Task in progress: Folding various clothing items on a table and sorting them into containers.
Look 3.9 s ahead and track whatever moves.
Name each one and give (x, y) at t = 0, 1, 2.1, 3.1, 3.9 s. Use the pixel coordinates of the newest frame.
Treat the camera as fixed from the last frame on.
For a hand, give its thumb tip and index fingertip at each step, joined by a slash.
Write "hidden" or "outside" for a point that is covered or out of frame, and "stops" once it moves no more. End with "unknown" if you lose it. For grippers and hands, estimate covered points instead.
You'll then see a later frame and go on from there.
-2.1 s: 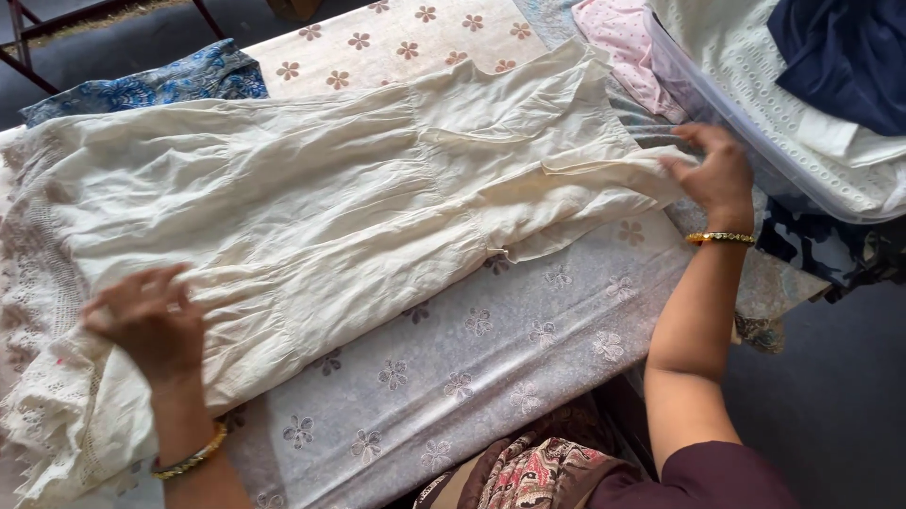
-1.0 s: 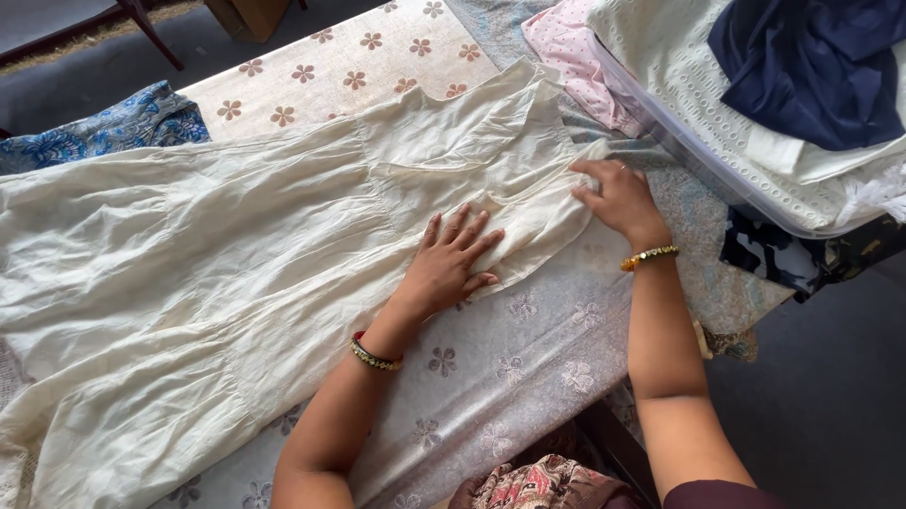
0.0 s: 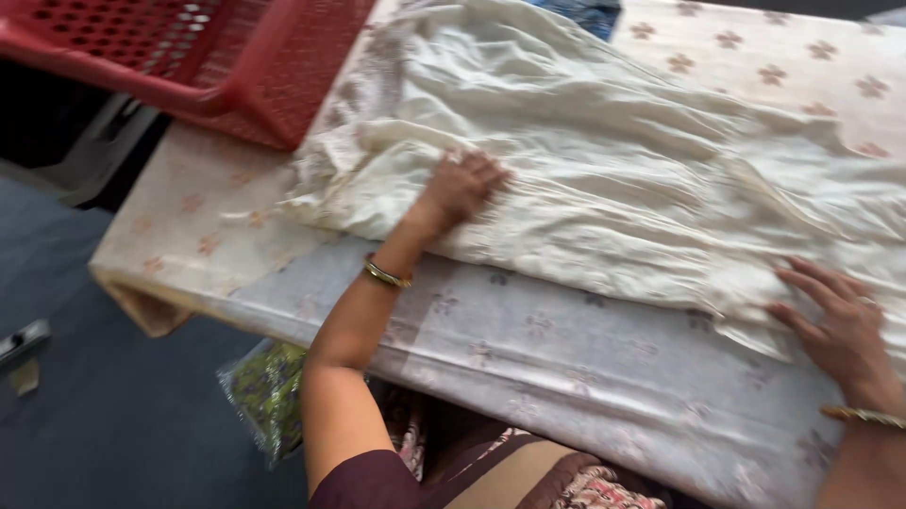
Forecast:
cream dress with lace hem: (609, 184) (602, 191) (637, 189) (627, 190) (638, 204)
left hand: (499, 196)/(511, 173) (316, 147)/(327, 136) (440, 146)/(437, 132) (436, 116)/(429, 93) (499, 16)/outside
right hand: (770, 306)/(784, 274) (787, 283)/(800, 284) (801, 276)/(814, 265) (766, 254)/(772, 228) (895, 185)/(895, 159)

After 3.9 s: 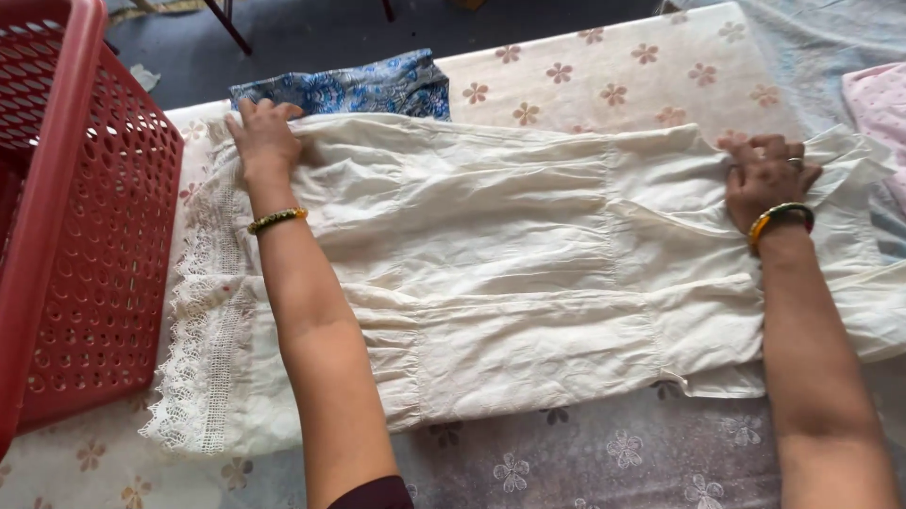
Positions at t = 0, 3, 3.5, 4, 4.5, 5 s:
cream dress with lace hem: (517, 269) (465, 292) stops
clear plastic bin of clothes: hidden outside (882, 383) outside outside outside
left hand: (286, 137)/(296, 108) outside (877, 317)/(761, 174) outside outside outside

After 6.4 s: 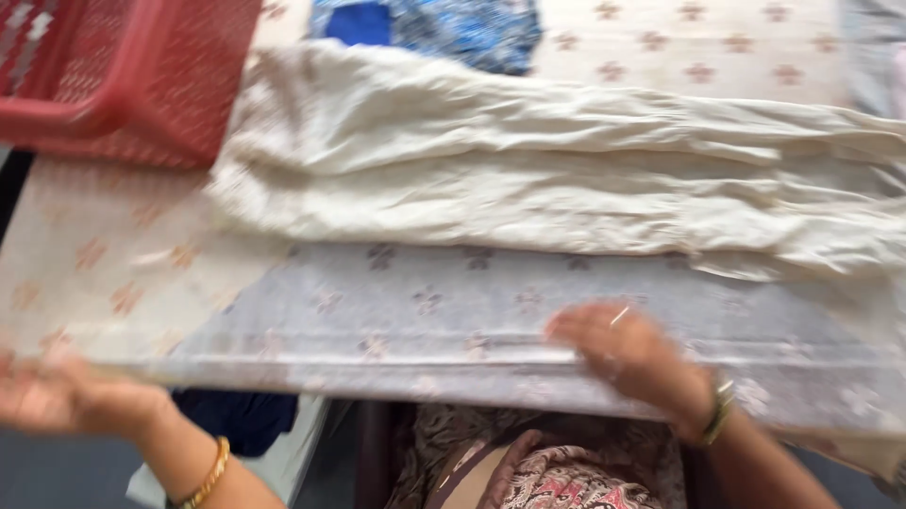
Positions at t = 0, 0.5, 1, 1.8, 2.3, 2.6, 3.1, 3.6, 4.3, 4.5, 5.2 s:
cream dress with lace hem: (566, 170) (576, 156) (581, 137) (560, 179) (523, 173) (524, 165) (524, 169) (527, 166) (508, 156) (552, 178) (571, 160)
left hand: (75, 367)/(37, 366) (307, 178)/(252, 138) (271, 142)/(220, 98) (453, 165)/(458, 119) (704, 143)/(750, 120) (726, 112)/(728, 108) (736, 116)/(742, 109) (727, 165)/(722, 151) (701, 162)/(710, 137) (574, 163)/(596, 108) (333, 203)/(341, 127)
right hand: (576, 345)/(554, 335) (787, 230)/(767, 187) (836, 167)/(813, 161) outside (897, 125)/(902, 106) outside (902, 96)/outside outside (796, 98)/(825, 70) (797, 106)/(829, 82) (663, 147)/(637, 120)

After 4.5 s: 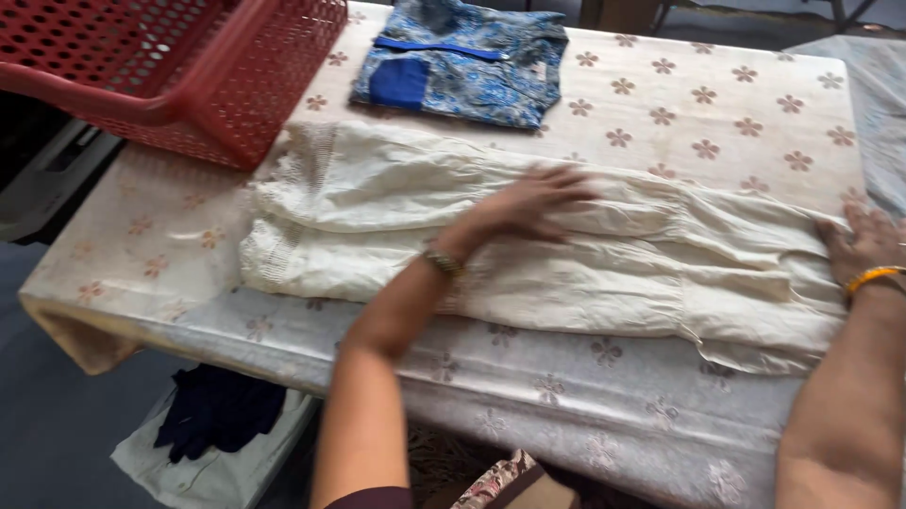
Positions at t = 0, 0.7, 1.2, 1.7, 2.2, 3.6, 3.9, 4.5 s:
cream dress with lace hem: (559, 254) (564, 243) (552, 243) (552, 234) (571, 235) stops
red plastic laundry basket: (170, 71) (170, 71) (170, 71) (170, 71) (170, 71) (170, 71) (172, 6) outside
left hand: (569, 247)/(596, 198) (342, 251)/(361, 187) (293, 232)/(336, 218) (281, 202)/(309, 194) (312, 209)/(311, 167) (262, 93)/(210, 28) (224, 73)/(214, 65) outside
right hand: (817, 221)/(855, 201) (660, 244)/(634, 216) (674, 221)/(661, 217) (738, 213)/(719, 220) (699, 239)/(709, 188) (658, 232)/(668, 192) stops

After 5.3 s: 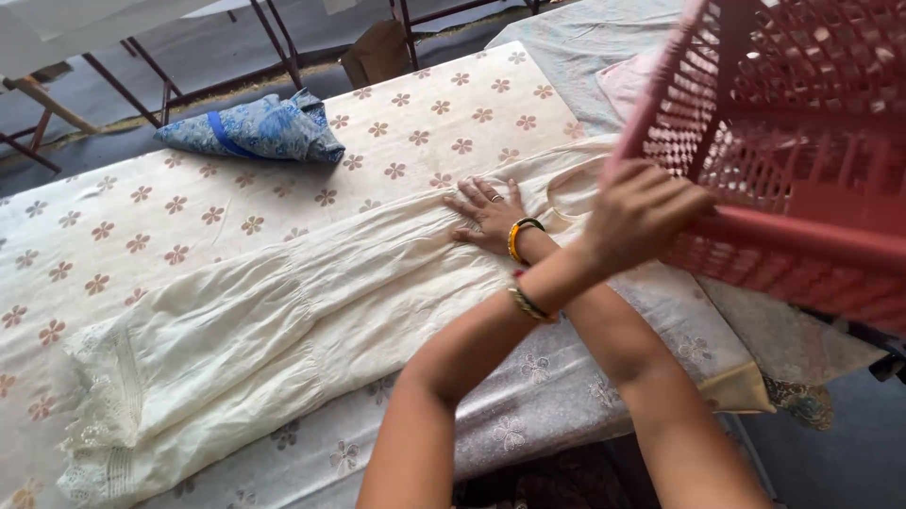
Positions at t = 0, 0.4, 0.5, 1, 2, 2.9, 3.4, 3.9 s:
red plastic laundry basket: (786, 156) (710, 210) (710, 210) (710, 210) (710, 210) hidden hidden outside
blue paisley shirt: (266, 130) (266, 130) (266, 130) (260, 131) (370, 158) (388, 220) stops
left hand: (703, 220)/(708, 197) (610, 298)/(648, 216) (473, 236)/(490, 165) (268, 170)/(246, 120) (335, 156)/(338, 139) (388, 256)/(401, 242) stops
right hand: (449, 237)/(445, 197) (445, 239)/(438, 201) (451, 237)/(443, 199) (451, 238)/(444, 200) (445, 244)/(440, 217) unknown

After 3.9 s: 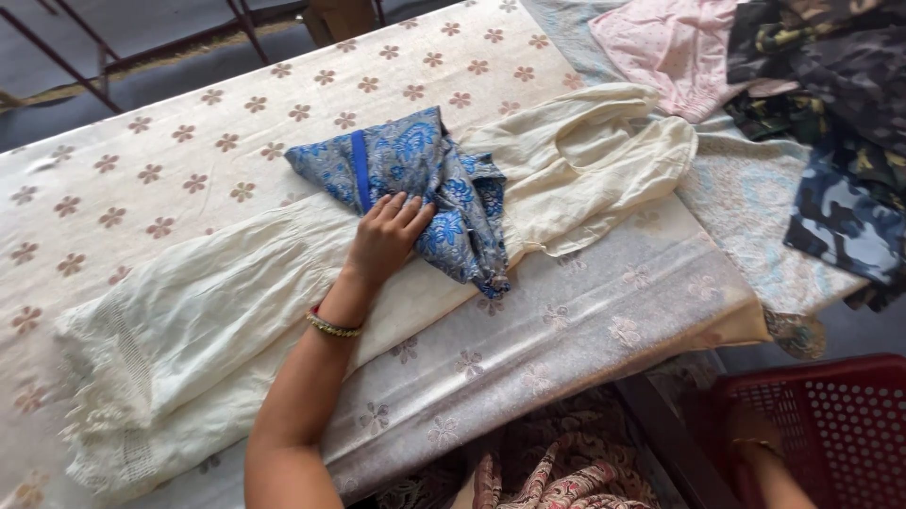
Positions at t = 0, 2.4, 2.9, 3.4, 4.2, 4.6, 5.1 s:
red plastic laundry basket: (821, 438) hidden hidden outside outside outside outside
blue paisley shirt: (413, 184) (412, 170) (411, 168) (407, 166) (402, 168) (396, 172) (432, 100)
left hand: (417, 220)/(430, 203) (417, 205)/(431, 190) (420, 202)/(434, 188) (417, 201)/(428, 187) (411, 206)/(421, 191) (402, 196)/(413, 184) (391, 136)/(386, 122)

